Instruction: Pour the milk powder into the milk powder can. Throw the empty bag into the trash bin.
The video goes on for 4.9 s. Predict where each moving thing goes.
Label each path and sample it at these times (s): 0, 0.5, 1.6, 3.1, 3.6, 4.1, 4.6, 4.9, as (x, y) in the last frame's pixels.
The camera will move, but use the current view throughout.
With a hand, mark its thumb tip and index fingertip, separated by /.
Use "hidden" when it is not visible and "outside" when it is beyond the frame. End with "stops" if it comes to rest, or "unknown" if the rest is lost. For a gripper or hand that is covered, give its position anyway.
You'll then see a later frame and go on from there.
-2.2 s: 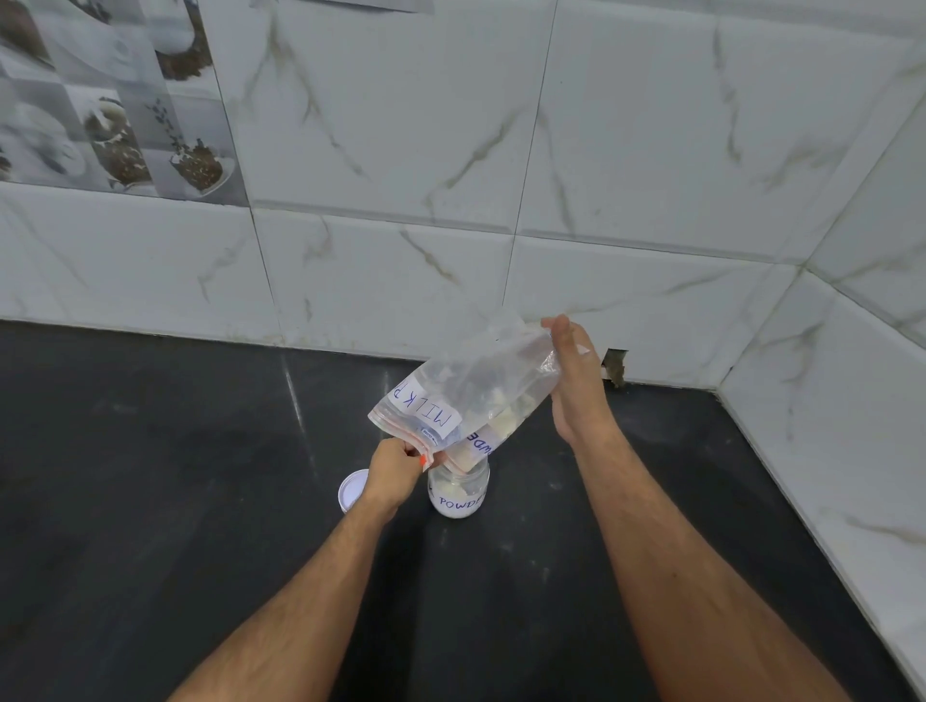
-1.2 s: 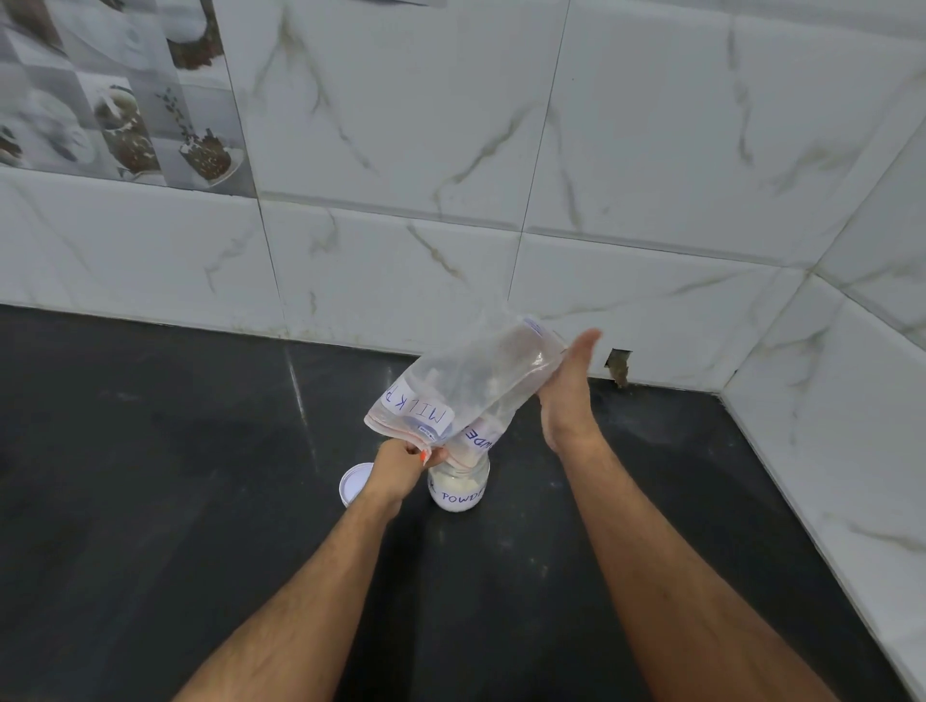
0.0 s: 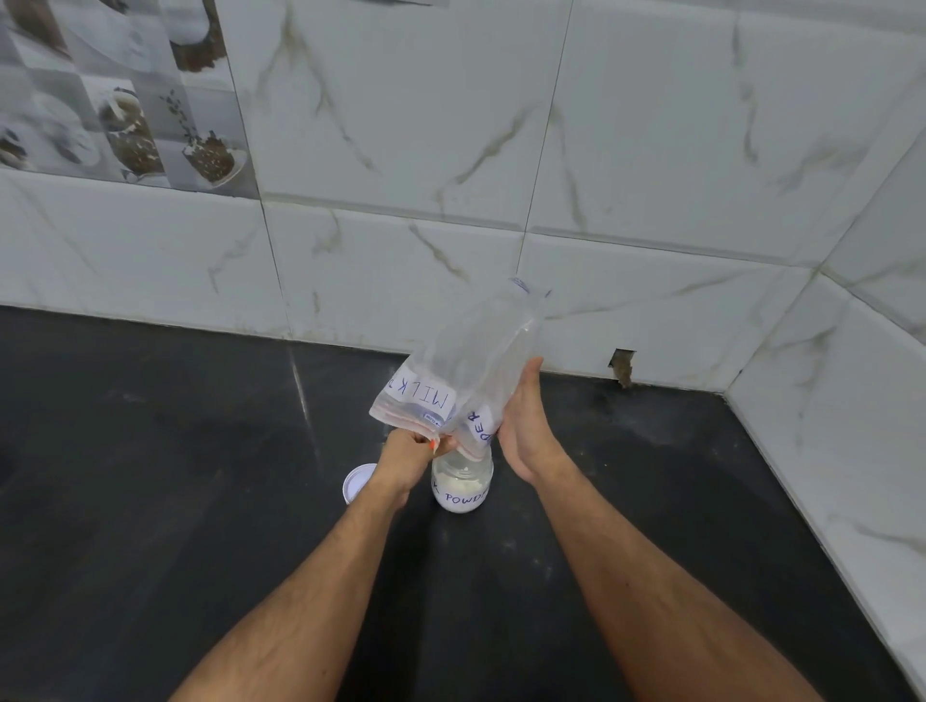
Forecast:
clear zip bag labeled MILK POWDER: (463, 371) (482, 367) (542, 369) (587, 392) (558, 384) (562, 393) (565, 386) (572, 441)
left hand: (458, 440)/(455, 420) (464, 435)/(445, 443) (511, 349)/(510, 351) (521, 332)/(527, 338) (507, 330)/(514, 329) (499, 377)/(502, 361) (480, 379)/(489, 369) (501, 394)/(515, 406)
right hand: (530, 352)/(473, 349) (517, 356)/(518, 359) (598, 376)/(646, 365) (660, 296)/(660, 297) (619, 374)/(610, 359) (619, 396)/(617, 364) (634, 403)/(620, 382) (648, 422)/(643, 411)

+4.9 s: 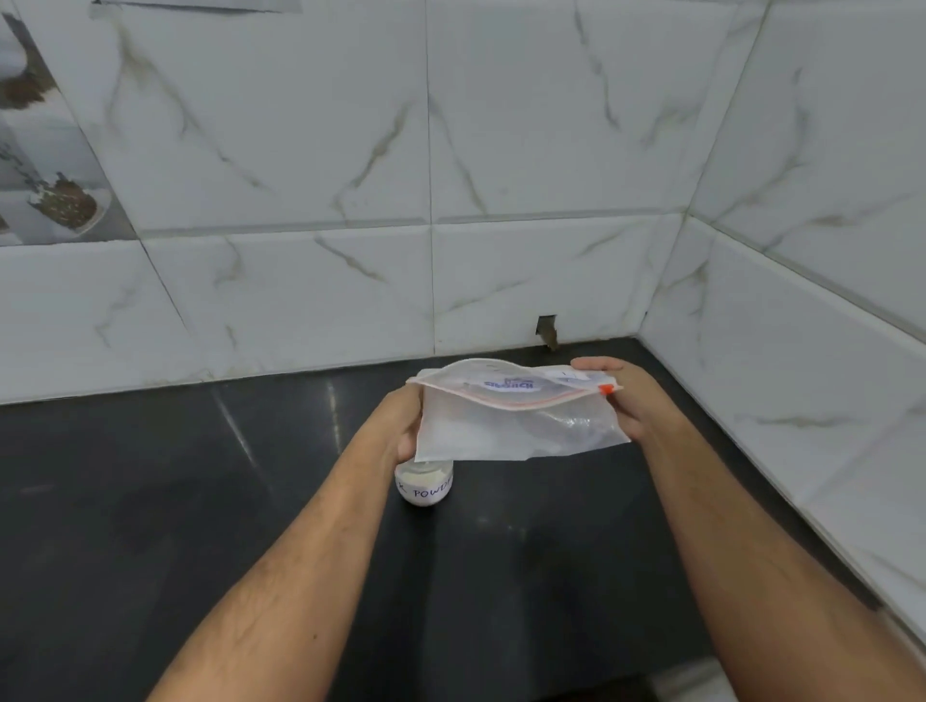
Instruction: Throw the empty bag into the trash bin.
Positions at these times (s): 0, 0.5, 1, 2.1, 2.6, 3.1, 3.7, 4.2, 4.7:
clear zip bag labeled MILK POWDER: (517, 410) (617, 464) outside outside outside outside outside stops
left hand: (442, 383)/(458, 391) (535, 455)/(555, 438) (701, 568)/(731, 619) outside outside outside outside outside outside
right hand: (577, 376)/(570, 367) (713, 439)/(690, 427) outside outside outside outside outside outside outside

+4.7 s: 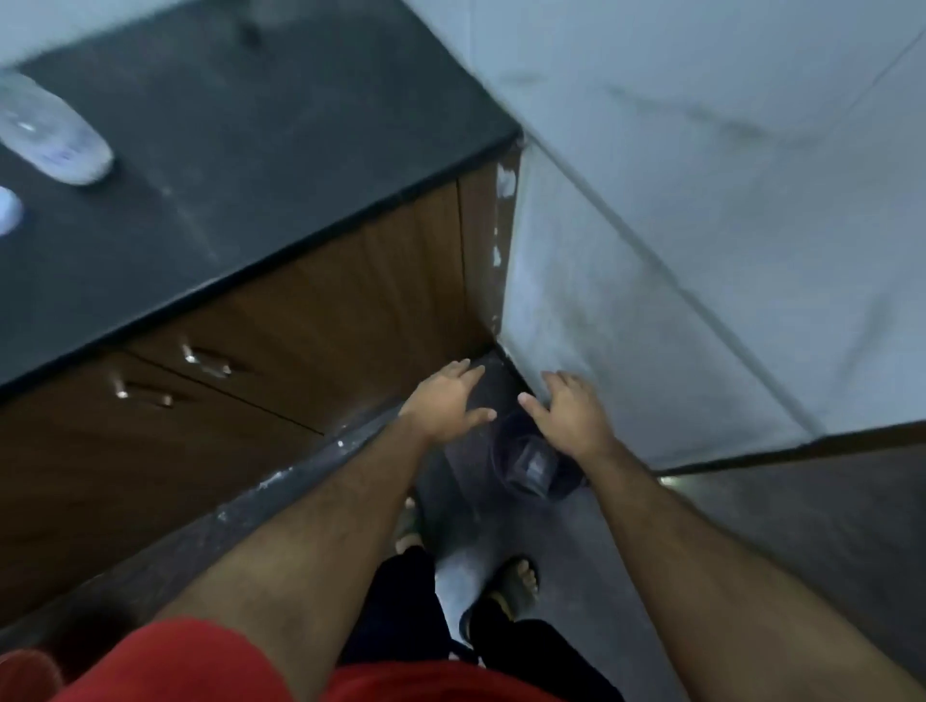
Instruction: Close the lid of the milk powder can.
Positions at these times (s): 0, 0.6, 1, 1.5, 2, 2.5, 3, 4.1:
small clear milk powder jar: (52, 133) (52, 133) (52, 133) (52, 133) (50, 133) outside outside outside
round white jar lid: (6, 211) (6, 211) (6, 211) (6, 211) (6, 211) (6, 211) (4, 218) outside
left hand: (495, 408)/(477, 359) (239, 275)/(200, 214) (57, 204)/(19, 152) (14, 181)/outside (46, 164)/(2, 139) (28, 132)/outside outside (6, 152)/outside
right hand: (524, 394)/(545, 380) (318, 254)/(338, 201) (148, 191)/(166, 145) (88, 156)/(100, 122) (88, 157)/(69, 109) (76, 135)/(41, 117) outside/(5, 186) outside

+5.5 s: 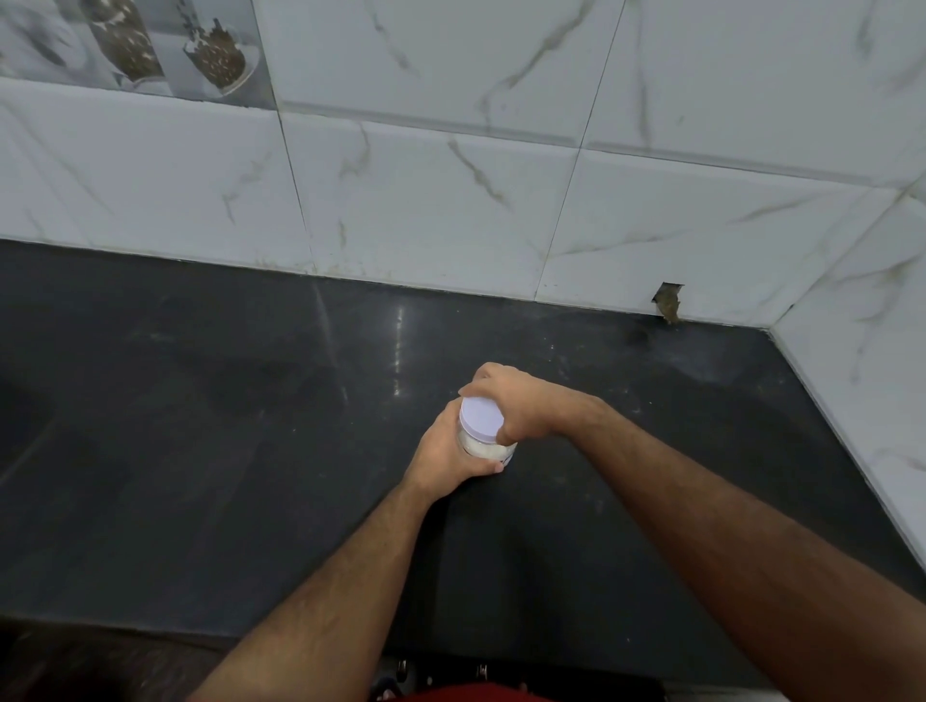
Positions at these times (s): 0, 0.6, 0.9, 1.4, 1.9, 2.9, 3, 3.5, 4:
small clear milk powder jar: (489, 441) (487, 438) (489, 440) (491, 440) (485, 443) (485, 439) (488, 437) (511, 421) (561, 348)
round white jar lid: (483, 415) (484, 411) (484, 407) (485, 409) (482, 416) (482, 414) (487, 413) (506, 400) (560, 328)
left hand: (508, 467)/(485, 403) (504, 467)/(483, 402) (502, 468)/(484, 402) (504, 465)/(483, 400) (502, 469)/(478, 404) (507, 469)/(481, 400) (507, 473)/(485, 397) (507, 451)/(487, 397) (549, 366)/(544, 332)
right hand: (498, 435)/(463, 392) (479, 443)/(485, 390) (462, 421)/(512, 410) (471, 437)/(507, 405) (478, 446)/(481, 394) (467, 433)/(482, 387) (472, 439)/(487, 375) (510, 445)/(527, 404) (566, 364)/(576, 335)

